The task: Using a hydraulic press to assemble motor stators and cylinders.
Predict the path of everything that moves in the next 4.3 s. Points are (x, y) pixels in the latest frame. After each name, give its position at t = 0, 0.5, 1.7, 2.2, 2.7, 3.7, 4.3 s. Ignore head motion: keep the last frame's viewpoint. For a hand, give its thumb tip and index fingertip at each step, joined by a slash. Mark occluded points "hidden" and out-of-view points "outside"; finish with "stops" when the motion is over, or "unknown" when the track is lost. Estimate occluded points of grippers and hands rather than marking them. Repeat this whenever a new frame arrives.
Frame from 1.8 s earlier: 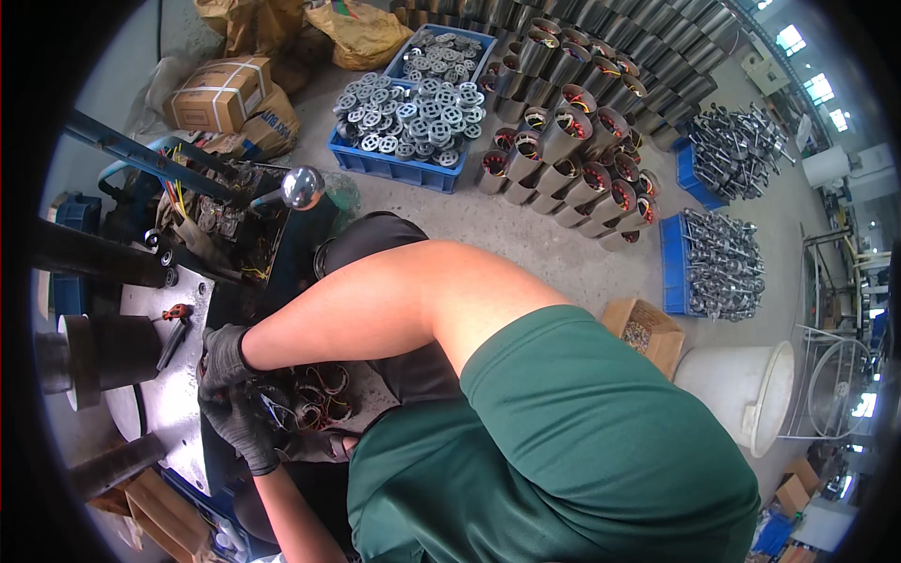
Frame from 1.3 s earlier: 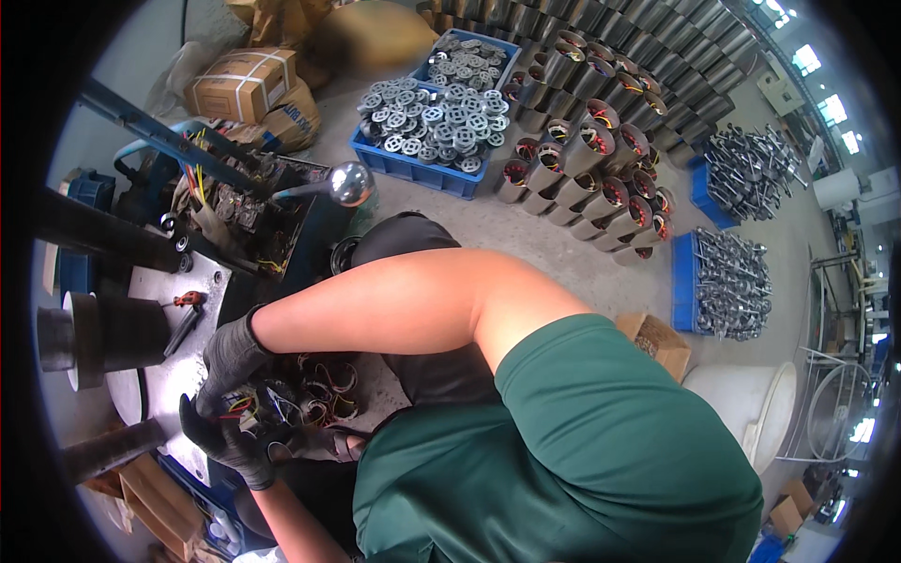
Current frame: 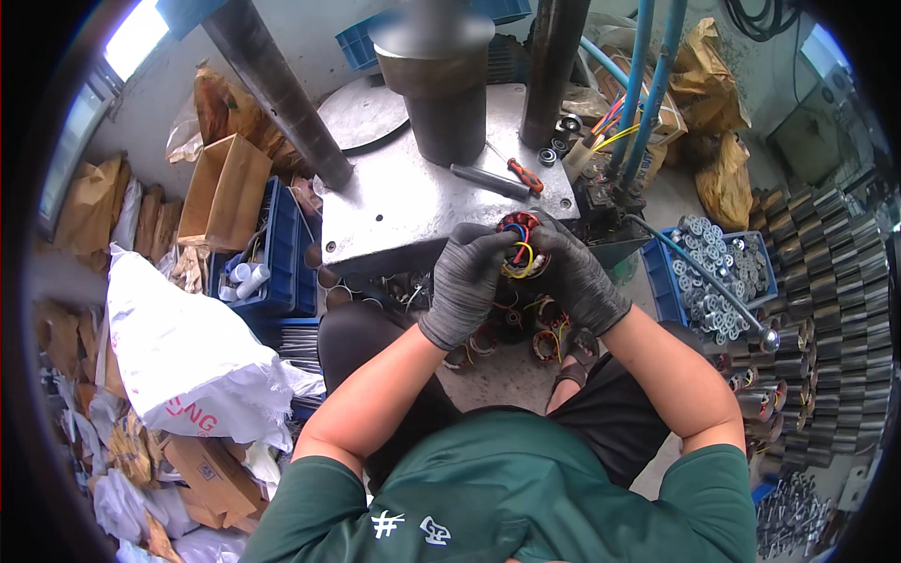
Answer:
motor stator with red windings and colored wires: (522, 246) (523, 257) (543, 112) outside outside outside outside
shiny hollow steel cylinder: hidden hidden hidden hidden hidden (334, 340) (362, 345)
press control lever with chrome ball knob: (704, 274) (704, 274) (704, 274) (704, 274) (704, 274) (692, 264) (706, 247)
left hand: (500, 251)/(507, 239) (513, 248)/(503, 233) (537, 180)/(513, 65) outside outside (347, 339)/(334, 329) (376, 350)/(362, 348)
right hand: (540, 234)/(517, 222) (523, 258)/(515, 233) (594, 193)/(540, 198) (538, 217)/(514, 222) (537, 221)/(517, 213) (763, 308)/(758, 260) (766, 281)/(805, 272)

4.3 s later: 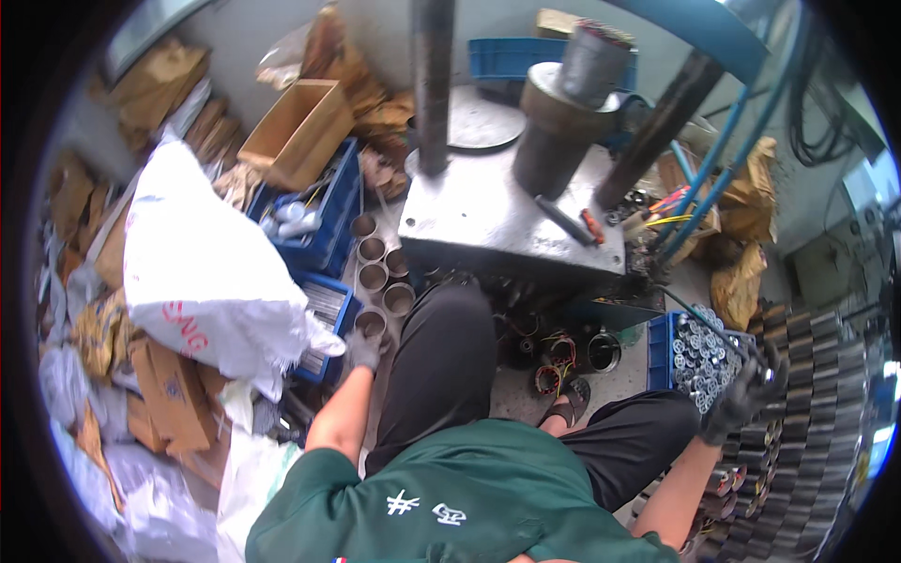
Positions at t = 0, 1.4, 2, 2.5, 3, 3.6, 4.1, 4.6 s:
shiny hollow steel cylinder: (370, 325) (684, 80) (646, 13) outside outside outside (589, 3) (597, 1)
press control lever with chrome ball knob: (711, 325) (704, 284) (703, 284) (714, 292) (712, 313) (684, 316) (677, 346) (677, 346)
left hand: (382, 335)/(368, 328) (666, 122)/(676, 27) (651, 55)/outside outside outside (623, 37)/(586, 6) (605, 57)/(557, 19) (613, 57)/(564, 19)
right hand: (756, 360)/(788, 359) (776, 269)/(811, 277) (773, 267)/(803, 270) (783, 278)/(792, 267) (766, 302)/(769, 293) (708, 377)/(709, 352) (681, 415)/(689, 416) (682, 415)/(689, 419)

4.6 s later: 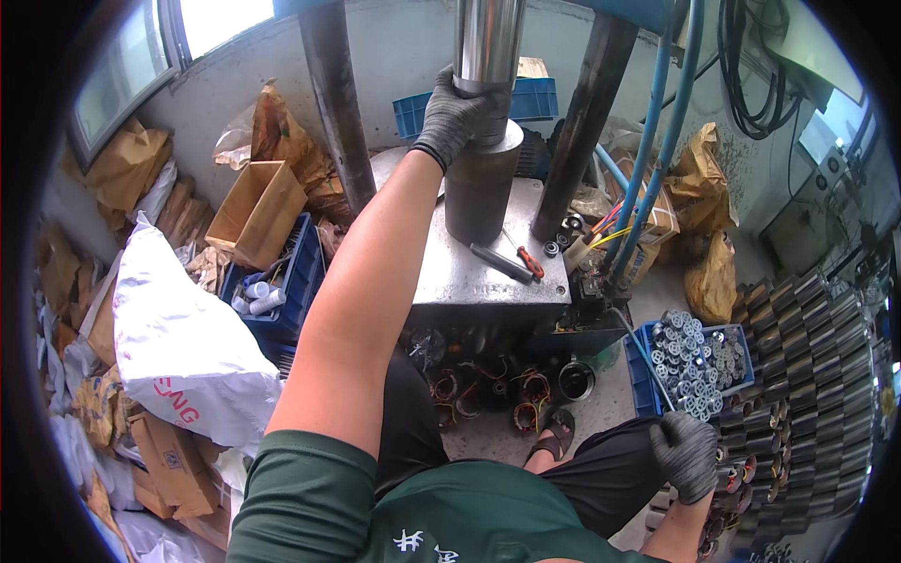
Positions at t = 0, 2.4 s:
shiny hollow steel cylinder: (489, 45) (484, 85)

